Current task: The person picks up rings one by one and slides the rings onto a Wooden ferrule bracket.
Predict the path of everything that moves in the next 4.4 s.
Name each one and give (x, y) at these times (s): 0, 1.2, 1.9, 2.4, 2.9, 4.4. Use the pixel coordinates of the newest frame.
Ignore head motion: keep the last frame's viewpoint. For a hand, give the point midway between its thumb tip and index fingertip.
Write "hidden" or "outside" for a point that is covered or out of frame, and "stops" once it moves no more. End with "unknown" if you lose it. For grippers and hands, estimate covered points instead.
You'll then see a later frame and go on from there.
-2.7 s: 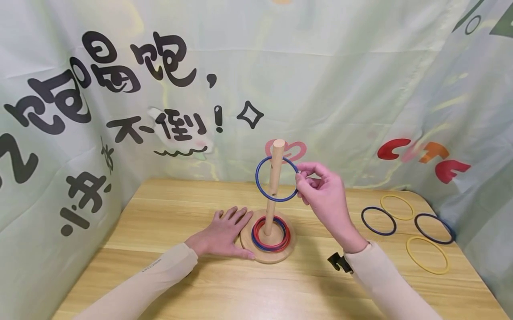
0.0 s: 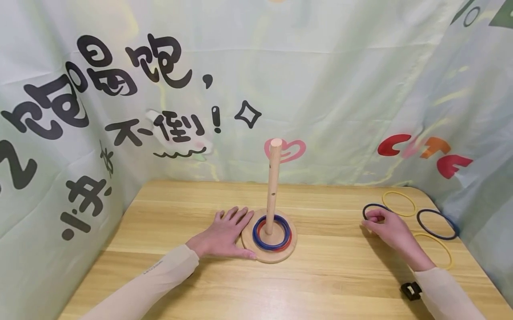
blue ring: (379, 217) (341, 213) (321, 204) (309, 167) (284, 155) (273, 229)
right hand: (370, 220) (352, 211) (339, 194) (334, 158) (309, 149) (291, 221)

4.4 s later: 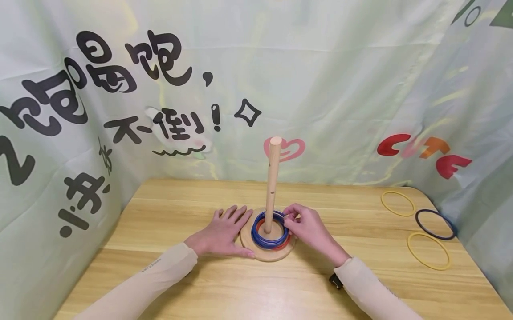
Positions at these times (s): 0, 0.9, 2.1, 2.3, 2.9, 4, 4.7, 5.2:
yellow ring: (429, 251) (429, 251) (428, 249) (426, 249) (383, 231) (310, 206) (283, 153) (273, 175)
right hand: (290, 220) (355, 218) (423, 254) (418, 257) (383, 238) (325, 194) (302, 148) (291, 171)

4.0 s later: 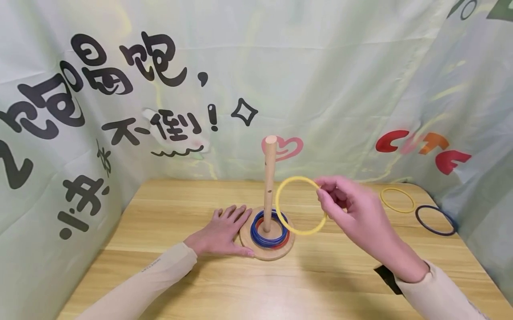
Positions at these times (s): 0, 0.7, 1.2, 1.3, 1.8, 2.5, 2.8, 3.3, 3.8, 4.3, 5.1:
yellow ring: (302, 205) (274, 153) (267, 175) (267, 182) (268, 211) (270, 226) (269, 227) (262, 231) stops
right hand: (320, 193) (297, 147) (287, 170) (288, 176) (287, 205) (286, 219) (286, 219) (298, 211) (336, 204) (384, 201) (396, 208)

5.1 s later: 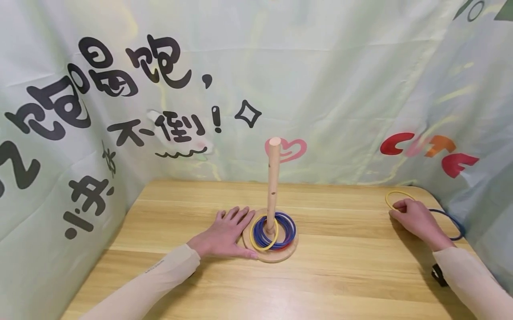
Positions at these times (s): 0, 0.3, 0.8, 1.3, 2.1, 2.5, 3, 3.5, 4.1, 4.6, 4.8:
yellow ring: (402, 204) (397, 208) (365, 214) (330, 240) (298, 194) (285, 156) (282, 171) (279, 209) (277, 229) stops
right hand: (401, 211) (395, 215) (372, 219) (344, 227) (325, 182) (312, 150) (305, 167) (300, 203) (301, 222) (348, 213) (383, 212)

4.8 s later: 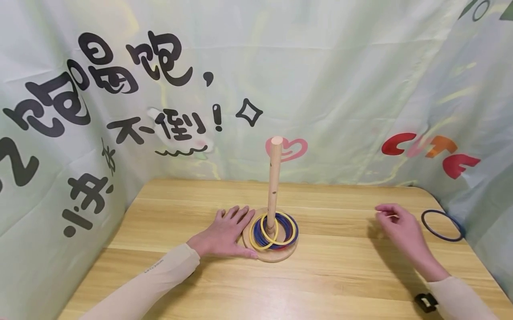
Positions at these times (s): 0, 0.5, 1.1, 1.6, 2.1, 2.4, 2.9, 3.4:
blue ring: (442, 226) (441, 224) (419, 228) (366, 228) (320, 237) (295, 215) (277, 160) hidden
right hand: (383, 212) (430, 219) (416, 234) (376, 227) (336, 222) (319, 198) (304, 150) unknown

